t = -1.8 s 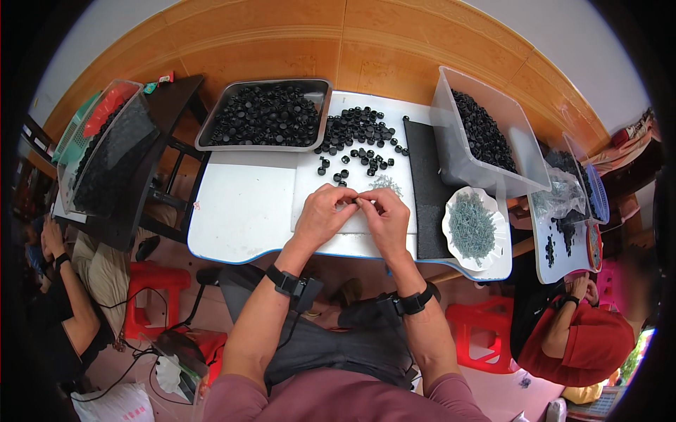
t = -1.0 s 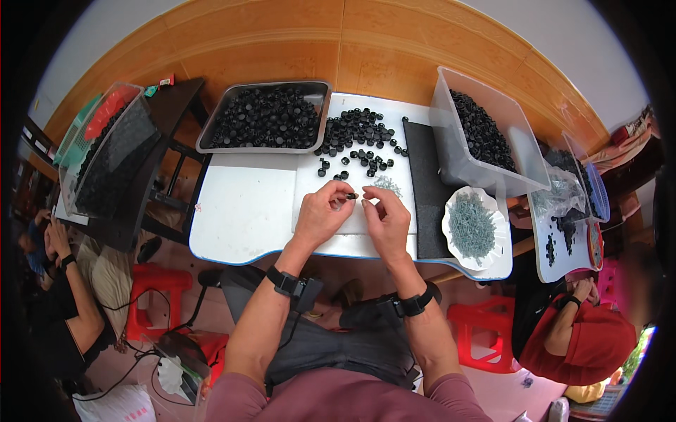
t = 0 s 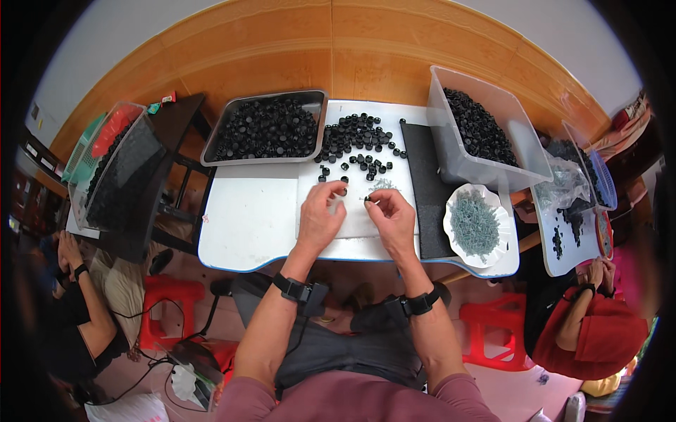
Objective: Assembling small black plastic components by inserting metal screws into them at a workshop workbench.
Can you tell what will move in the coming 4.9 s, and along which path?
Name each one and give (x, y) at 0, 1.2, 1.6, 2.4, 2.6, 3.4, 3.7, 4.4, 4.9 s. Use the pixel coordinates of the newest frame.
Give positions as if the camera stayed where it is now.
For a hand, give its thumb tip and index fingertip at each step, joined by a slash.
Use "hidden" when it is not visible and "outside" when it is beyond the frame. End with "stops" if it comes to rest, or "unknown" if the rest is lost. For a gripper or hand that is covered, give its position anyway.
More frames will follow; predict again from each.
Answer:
small black plastic cap: (368, 199) (360, 199) (357, 201) stops

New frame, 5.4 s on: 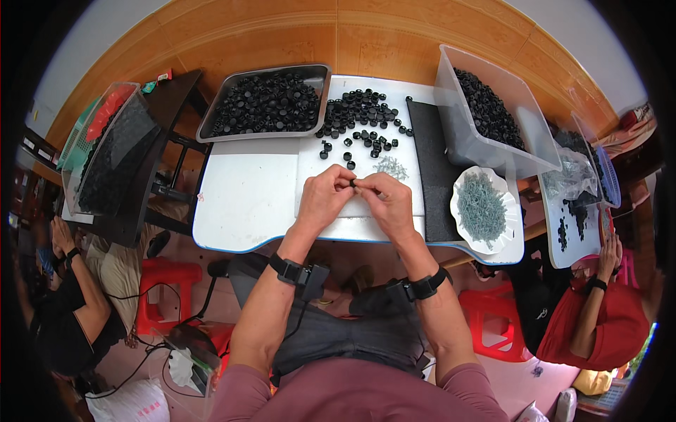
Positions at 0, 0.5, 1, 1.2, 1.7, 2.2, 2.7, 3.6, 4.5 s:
left hand: (353, 187)/(350, 177) (353, 191)/(354, 176) (356, 190)/(355, 179) (358, 191)/(356, 180) (358, 190)/(356, 179) (357, 191)/(355, 182) (357, 191)/(356, 183) (357, 199)/(358, 189) (362, 200)/(362, 191)
right hand: (362, 187)/(360, 182) (362, 188)/(358, 182) (368, 187)/(359, 180) (379, 180)/(371, 173) (374, 184)/(366, 176) (375, 185)/(366, 178) (374, 185)/(365, 177) (372, 186)/(364, 181) (388, 180)/(383, 174)

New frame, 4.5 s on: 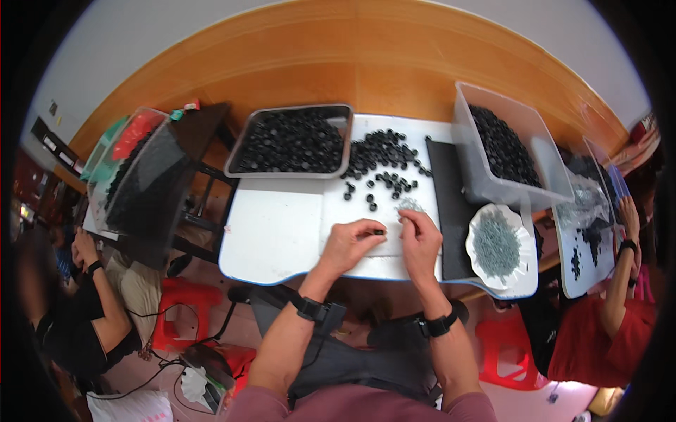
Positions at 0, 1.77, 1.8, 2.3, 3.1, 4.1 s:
left hand: (382, 238)/(382, 229) (352, 205)/(348, 194) (352, 205)/(348, 195) (352, 205)/(350, 192) (350, 206)/(348, 192) (347, 207)/(347, 197)
right hand: (406, 220)/(402, 213) (411, 187)/(408, 183) (412, 188)/(409, 184) (423, 181)/(418, 174) (442, 168)/(437, 164) (512, 167)/(521, 146)

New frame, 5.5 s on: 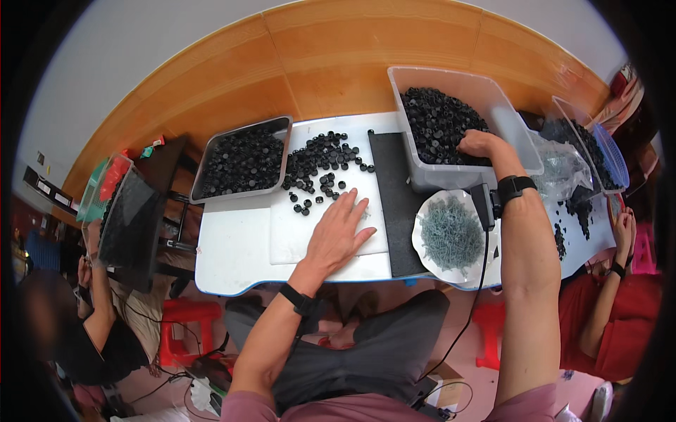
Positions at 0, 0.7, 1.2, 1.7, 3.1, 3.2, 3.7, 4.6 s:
handful of black plastic caps: hidden hidden (471, 137) (478, 122) (310, 194) (309, 195) (305, 201) (305, 201)
left hand: (371, 230)/(364, 200) (375, 226)/(369, 205) (376, 228)/(374, 210) (380, 226)/(379, 209) (379, 222)/(373, 219) (379, 222)/(372, 219) (379, 221)/(374, 209) (376, 220)/(373, 207)
right hand: (457, 154)/(467, 151) (465, 154)/(466, 141) (476, 149)/(471, 133) (483, 131)/(483, 126) (334, 193)/(328, 187) (333, 196)/(328, 190) (331, 179)/(329, 172) (330, 157)/(322, 152)

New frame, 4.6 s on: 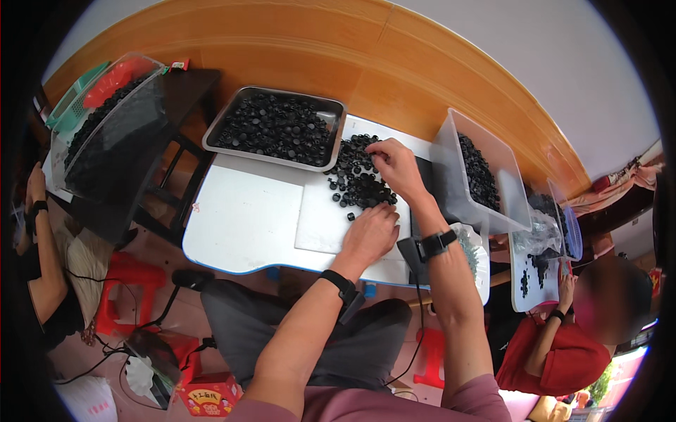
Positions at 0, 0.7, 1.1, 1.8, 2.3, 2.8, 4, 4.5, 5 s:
small black plastic cap: hidden (380, 202) (370, 223) (357, 220) (357, 225) (357, 225) (350, 212) (350, 216) (354, 217)
left hand: (396, 229)/(396, 217) (373, 188)/(381, 191) (369, 227)/(371, 217) (356, 225)/(356, 214) (357, 231)/(356, 221) (358, 231)/(358, 220) (349, 219)/(348, 207) (350, 222)/(351, 211) (352, 222)/(353, 211)
right hand: (377, 159)/(370, 152) (389, 220)/(390, 212) (377, 227)/(380, 219) (379, 225)/(384, 223) (380, 227)/(384, 224) (381, 229)/(380, 223) (368, 213)/(367, 210) (367, 220)/(366, 216) (364, 221)/(364, 214)

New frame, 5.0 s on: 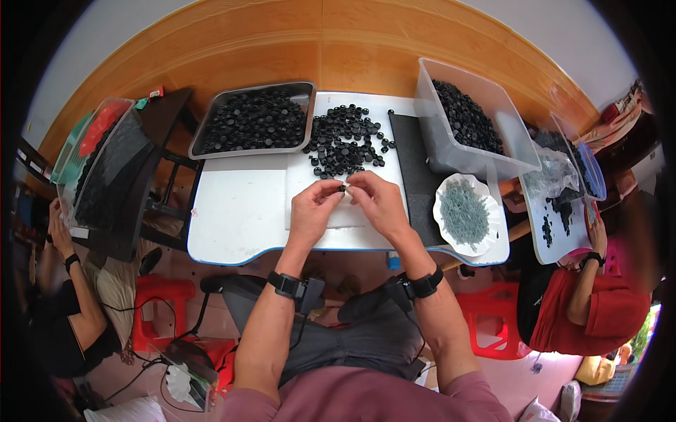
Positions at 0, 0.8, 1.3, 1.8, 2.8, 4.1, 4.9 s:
small black plastic cap: (342, 189) (340, 188) (336, 174) (338, 191) (347, 195) (343, 191) (341, 193)
right hand: (351, 190)/(350, 184) (358, 219)/(349, 203) outside (345, 202)/(345, 187) (353, 198)/(353, 188) stops

